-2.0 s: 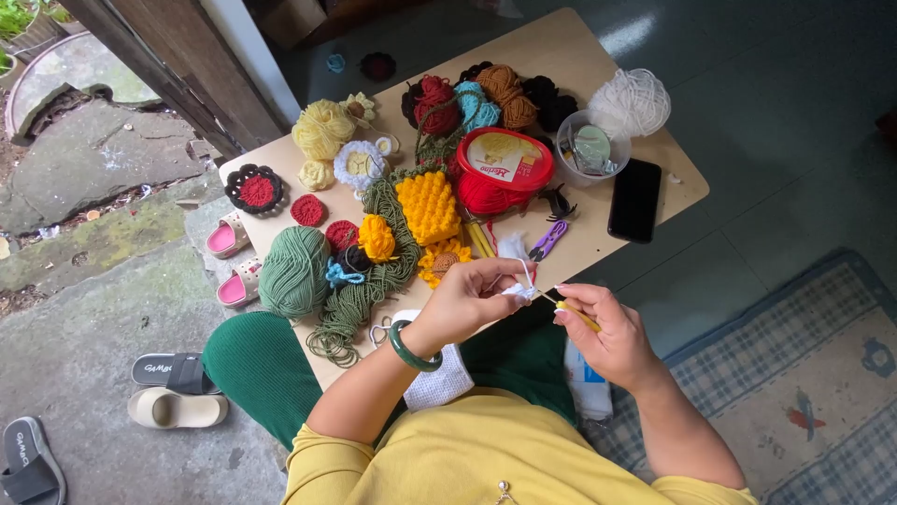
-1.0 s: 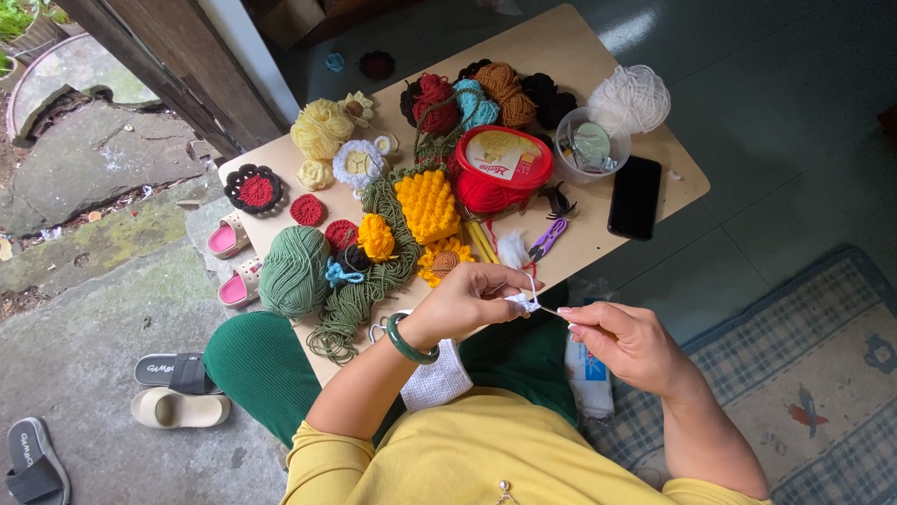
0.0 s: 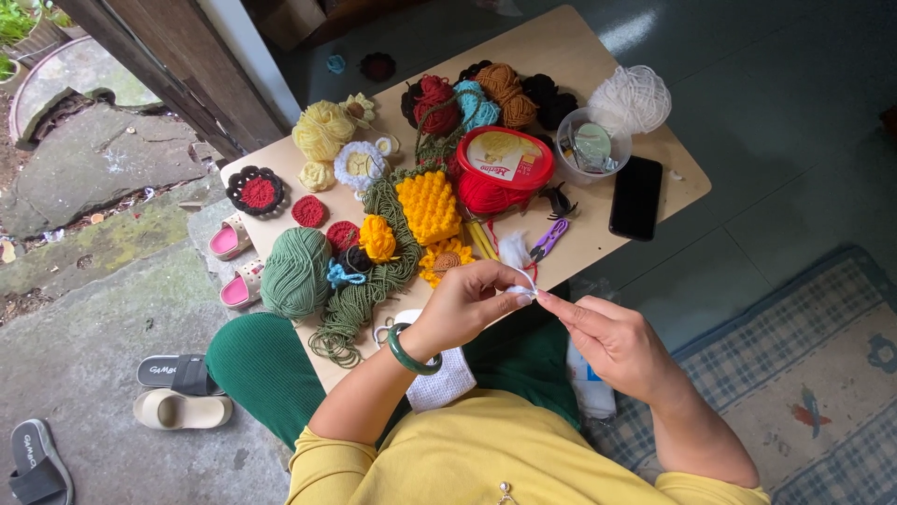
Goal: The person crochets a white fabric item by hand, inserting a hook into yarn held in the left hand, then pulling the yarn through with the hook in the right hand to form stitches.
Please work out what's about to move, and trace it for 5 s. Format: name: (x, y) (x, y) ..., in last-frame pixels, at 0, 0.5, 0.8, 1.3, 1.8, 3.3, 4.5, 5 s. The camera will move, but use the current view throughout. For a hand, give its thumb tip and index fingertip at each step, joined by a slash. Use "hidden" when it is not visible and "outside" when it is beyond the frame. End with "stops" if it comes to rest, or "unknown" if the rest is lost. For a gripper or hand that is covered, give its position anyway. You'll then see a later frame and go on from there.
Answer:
yellow-handled crochet hook: (558, 310) (555, 310) (546, 306) (541, 300) (544, 305) (547, 318) stops
white crocheted fabric: (444, 376) (453, 372) (461, 373) (463, 372) (468, 372) (476, 369) (472, 367) (439, 332)
left hand: (530, 300)/(533, 285) (522, 290)/(532, 283) (523, 285)/(528, 278) (526, 286)/(522, 269) (532, 293)/(524, 265) (526, 297)/(537, 291) (518, 288)/(523, 270) (531, 296)/(535, 269)
right hand: (574, 321)/(542, 299) (560, 314)/(534, 290) (550, 313)/(531, 287) (544, 310)/(532, 278) (540, 313)/(535, 279) (551, 324)/(538, 299) (558, 317)/(531, 291) (555, 305)/(543, 285)

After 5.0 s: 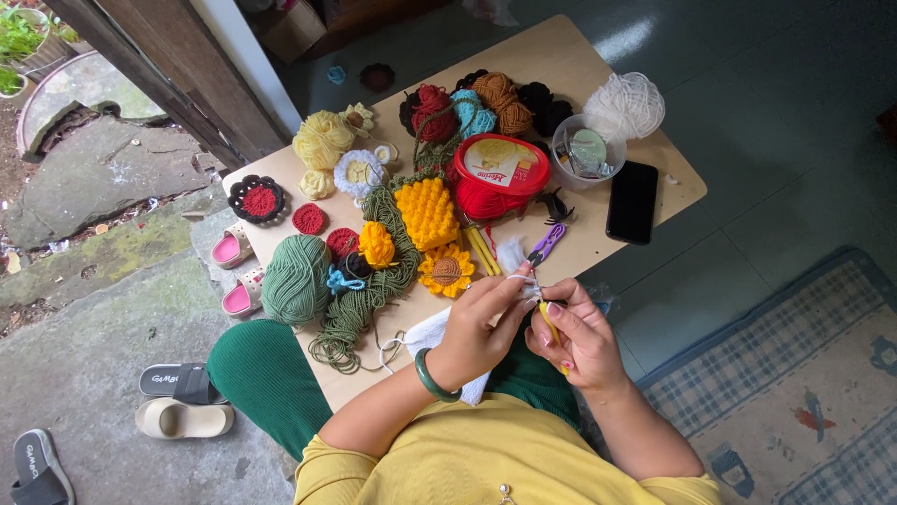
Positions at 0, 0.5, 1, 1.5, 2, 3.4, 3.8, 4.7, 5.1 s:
yellow-handled crochet hook: (548, 317) (554, 316) (562, 328) (568, 327) (546, 314) (527, 312) (524, 313) (537, 316) (535, 313)
white crocheted fabric: (437, 337) (465, 366) (461, 362) (459, 362) (459, 363) (469, 370) (469, 372) (464, 383) (460, 369)
left hand: (528, 300)/(531, 273) (515, 307)/(523, 280) (514, 316)/(530, 296) (518, 317)/(533, 300) (519, 306)/(522, 289) (513, 299)/(510, 285) (513, 301)/(507, 280) (510, 303)/(518, 287) (508, 307)/(515, 278)
right hand: (552, 309)/(540, 289) (552, 321)/(544, 306) (569, 334)/(554, 328) (572, 333)/(557, 318) (547, 316)/(523, 297) (532, 318)/(518, 292) (531, 319)/(520, 296) (542, 318)/(524, 294) (538, 320)/(533, 295)

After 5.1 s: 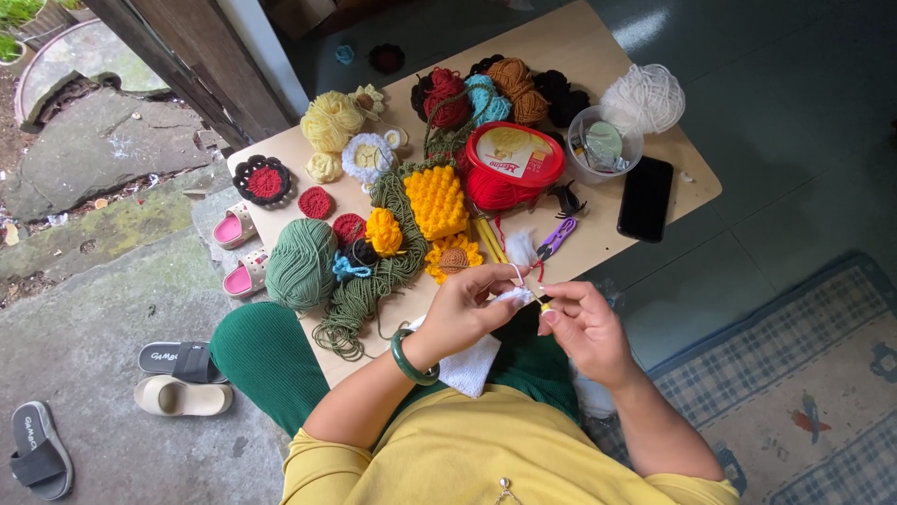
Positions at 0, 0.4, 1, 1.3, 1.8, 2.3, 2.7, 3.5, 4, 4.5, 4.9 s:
yellow-handled crochet hook: (547, 309) (563, 316) (558, 317) (552, 317) (546, 314) (542, 309) (537, 318) (553, 316) (546, 307) (559, 326) (554, 311)
white crocheted fabric: (469, 362) (467, 357) (470, 362) (469, 362) (471, 362) (475, 369) (434, 334) (470, 370) stops
left hand: (521, 302)/(529, 272) (517, 310)/(531, 287) (536, 320)/(544, 299) (524, 303)/(527, 289) (515, 300)/(517, 288) (519, 292)/(522, 283) (520, 293)/(523, 279) (522, 301)/(528, 285) (522, 301)/(525, 272) (513, 312)/(528, 291) (530, 308)/(536, 277)
right hand: (550, 315)/(545, 289) (563, 322)/(550, 308) (564, 323)/(545, 302) (560, 323)/(533, 302) (554, 322)/(526, 298) (547, 317)/(528, 290) (539, 313)/(528, 286) (557, 319)/(536, 294) (544, 314)/(541, 290) (570, 332)/(555, 324) (561, 319)/(541, 292)

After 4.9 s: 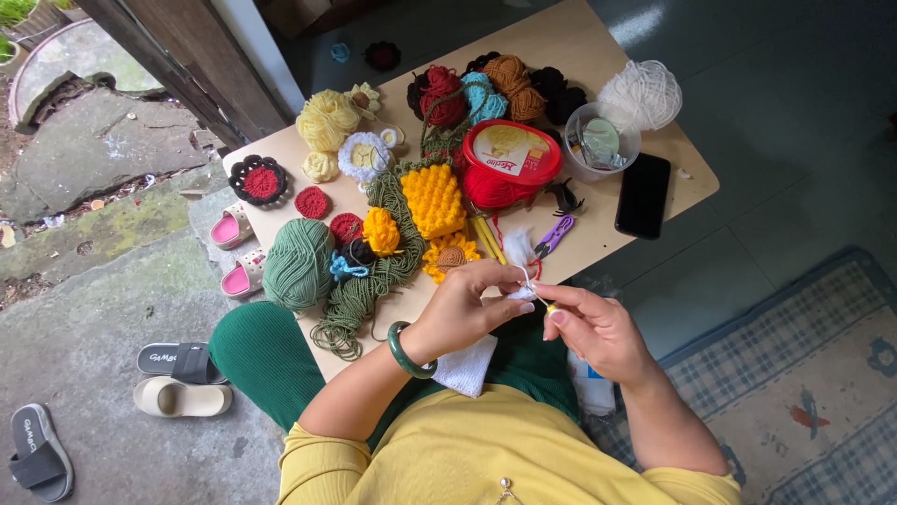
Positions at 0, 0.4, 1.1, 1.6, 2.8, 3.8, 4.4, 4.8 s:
yellow-handled crochet hook: (551, 309) (523, 307) (579, 298) (562, 305) (547, 307) (541, 314) (537, 309) (532, 309)
white crocheted fabric: (465, 362) (467, 327) (463, 279) (461, 282) (479, 336) (490, 333) stops
left hand: (526, 306)/(532, 274) (498, 309)/(492, 274) (556, 294)/(560, 248) (528, 292)/(542, 262) (516, 299)/(520, 263) (512, 299)/(515, 273) (505, 296)/(506, 269) (507, 296)/(504, 263)
right hand: (558, 316)/(538, 290) (532, 326)/(504, 311) (588, 305)/(572, 281) (567, 310)/(545, 290) (554, 310)/(528, 292) (560, 323)/(524, 300) (545, 319)/(522, 294) (535, 320)/(518, 292)

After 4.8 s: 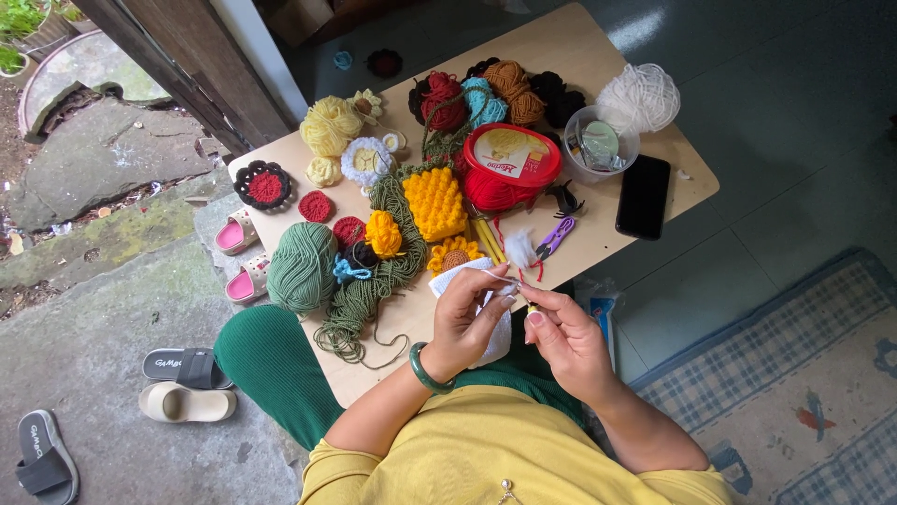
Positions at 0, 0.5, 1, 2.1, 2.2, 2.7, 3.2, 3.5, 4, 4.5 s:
yellow-handled crochet hook: (533, 310) (535, 323) (541, 311) (551, 314) (552, 317) (561, 329) (556, 321) (553, 318) (546, 316) (539, 312)
white crocheted fabric: (495, 337) (494, 339) (478, 340) (470, 343) (467, 343) (462, 344) (485, 346) (488, 345) (499, 342) (500, 341)
left hand: (507, 297)/(504, 265) (514, 297)/(505, 254) (511, 302)/(514, 260) (511, 307)/(522, 279) (512, 309)/(523, 284) (510, 313)/(528, 293) (526, 318)/(534, 284) (530, 310)/(532, 284) (529, 304)/(527, 274) (525, 298)/(521, 270)
right hand: (536, 321)/(518, 294) (537, 314)/(525, 286) (550, 317)/(522, 292) (552, 321)/(545, 302) (555, 323)/(542, 307) (567, 332)/(547, 322) (564, 323)/(539, 303) (567, 327)/(537, 307) (553, 325)/(529, 301) (547, 320)/(524, 296)

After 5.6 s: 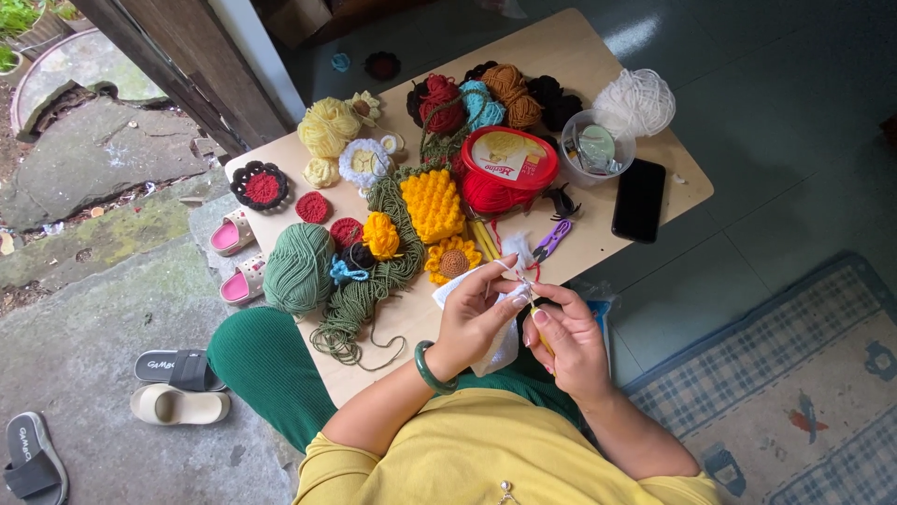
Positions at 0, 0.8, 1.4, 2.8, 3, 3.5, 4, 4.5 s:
right hand: (541, 316)/(531, 286) (531, 320)/(521, 284) (530, 323)/(522, 282) (540, 338)/(527, 293) (539, 336)/(522, 294) (541, 328)/(521, 294) stops

